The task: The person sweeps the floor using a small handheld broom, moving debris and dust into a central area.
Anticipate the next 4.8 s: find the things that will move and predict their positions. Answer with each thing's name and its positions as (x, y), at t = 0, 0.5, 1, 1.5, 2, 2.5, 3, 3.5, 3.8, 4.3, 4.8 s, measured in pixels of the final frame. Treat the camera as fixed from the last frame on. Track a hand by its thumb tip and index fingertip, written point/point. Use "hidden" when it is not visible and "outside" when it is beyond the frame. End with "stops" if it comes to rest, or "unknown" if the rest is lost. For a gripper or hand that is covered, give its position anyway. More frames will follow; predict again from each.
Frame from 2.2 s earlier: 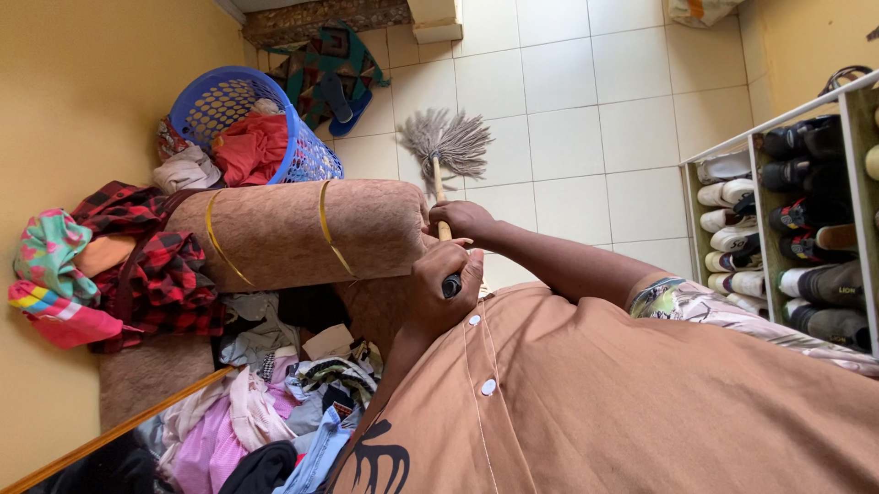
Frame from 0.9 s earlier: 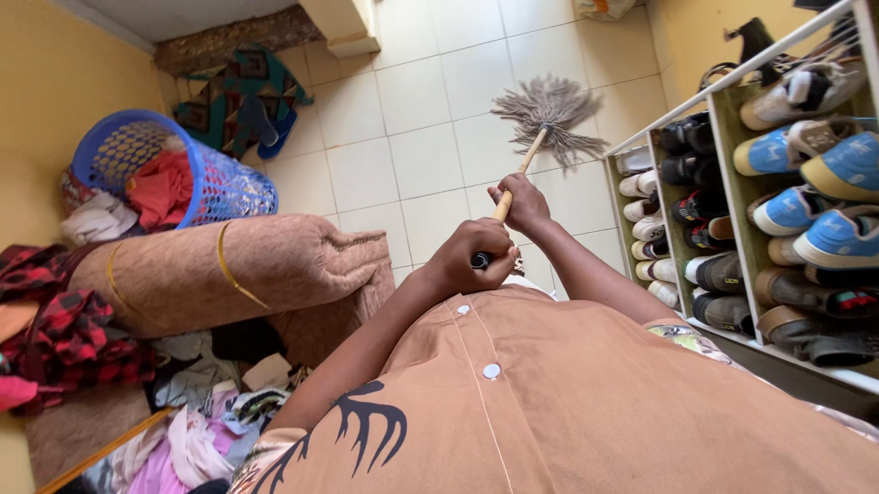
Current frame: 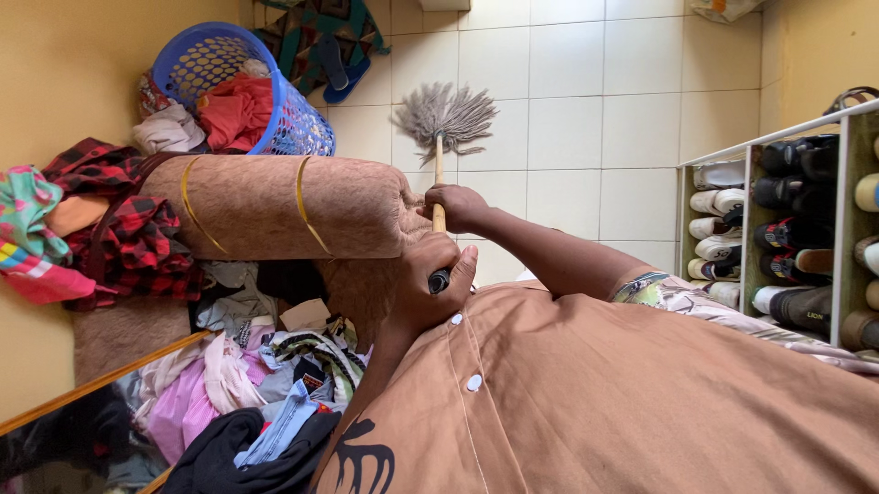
grey string mop with wooden handle: (439, 145) (546, 171) (634, 185) (562, 209) (570, 130) (592, 98) (603, 177) (714, 107) (798, 60) (869, 98) (801, 113)
left hand: (473, 252)/(451, 276) (593, 236)/(554, 257) (604, 234)/(576, 247) (553, 262)/(530, 289) (581, 238)/(559, 246) (558, 217)/(538, 229) (653, 249)/(610, 258) (798, 220)/(756, 221) (820, 207)/(789, 203) (819, 216)/(799, 214) (864, 219)/(838, 225)
right hand: (418, 211)/(432, 212) (509, 206)/(521, 211) (555, 210)/(563, 201) (505, 243)/(501, 228) (529, 196)/(540, 179) (553, 228)/(562, 213) (542, 211)/(543, 197) (640, 151)/(649, 168) (700, 135)/(707, 142) (721, 160)/(729, 170) (705, 169)/(709, 177)

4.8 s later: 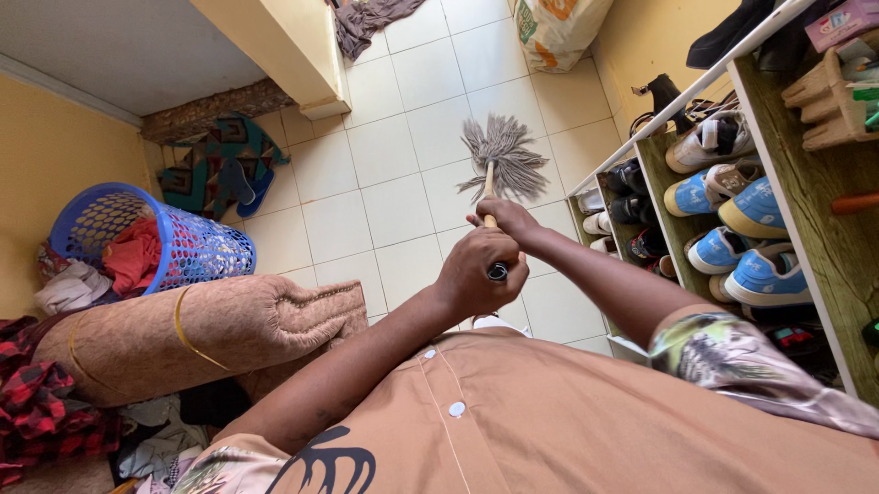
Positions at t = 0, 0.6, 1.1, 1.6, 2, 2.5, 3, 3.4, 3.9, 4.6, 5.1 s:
grey string mop with wooden handle: (490, 173) (430, 221) (418, 225) (465, 250) (448, 268) (338, 273) (196, 317) (207, 330) (361, 283) (324, 307) (232, 364)
left hand: (519, 262)/(499, 273) (417, 291)/(401, 313) (424, 320)/(406, 336) (411, 328)/(394, 346) (394, 346)/(379, 362) (251, 406)/(235, 421) (173, 455)/(161, 475) (151, 435)/(150, 462) (290, 371)/(281, 389) (194, 440)/(188, 461) outside
right hand: (474, 222)/(482, 228) (399, 257)/(420, 259) (398, 255)/(417, 263) (412, 275)/(431, 280) (412, 271)/(430, 281) (323, 302)/(338, 306) (235, 358)/(246, 356) (238, 359)/(257, 350) (352, 308)/(361, 301) (308, 327)/(326, 328) (261, 386)/(269, 375)

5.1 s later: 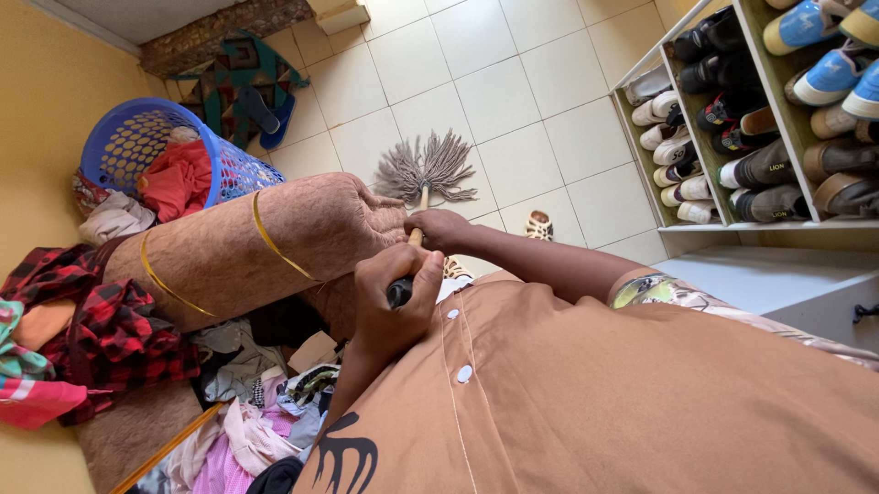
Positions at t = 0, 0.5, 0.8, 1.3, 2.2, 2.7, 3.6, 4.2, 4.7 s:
grey string mop with wooden handle: (424, 193) (543, 211) (655, 199) (738, 196) (510, 207) (470, 246) (601, 270) (646, 224) (674, 144)
left hand: (437, 255)/(428, 277) (529, 271)/(512, 300) (642, 279)/(611, 297) (690, 298)/(663, 307) (484, 309)/(471, 333) (443, 322)/(426, 352) (583, 373)/(557, 372) (650, 326)/(618, 328) (649, 276)/(628, 284)
right hand: (411, 248)/(415, 239) (491, 248)/(496, 242) (562, 227)/(580, 234) (610, 226)/(622, 232) (449, 245)/(465, 248) (419, 281)/(442, 279) (537, 272)/(544, 264) (574, 226)/(568, 233) (592, 202)/(587, 196)

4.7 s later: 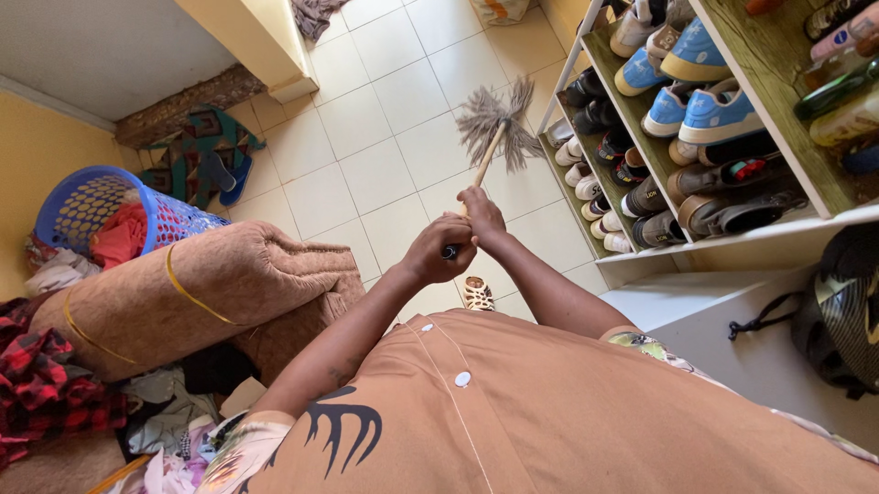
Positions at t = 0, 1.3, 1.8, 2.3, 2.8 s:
grey string mop with wooden handle: (496, 139) (447, 168) (431, 217) (387, 170) (355, 107)
left hand: (473, 242)/(455, 250) (428, 247)/(417, 264) (450, 274)/(435, 293) (401, 225)/(374, 242) (329, 161)/(303, 172)
right hand: (460, 200)/(461, 198) (442, 242)/(450, 221) (422, 269)/(412, 240) (391, 220)/(393, 212) (354, 175)/(355, 153)

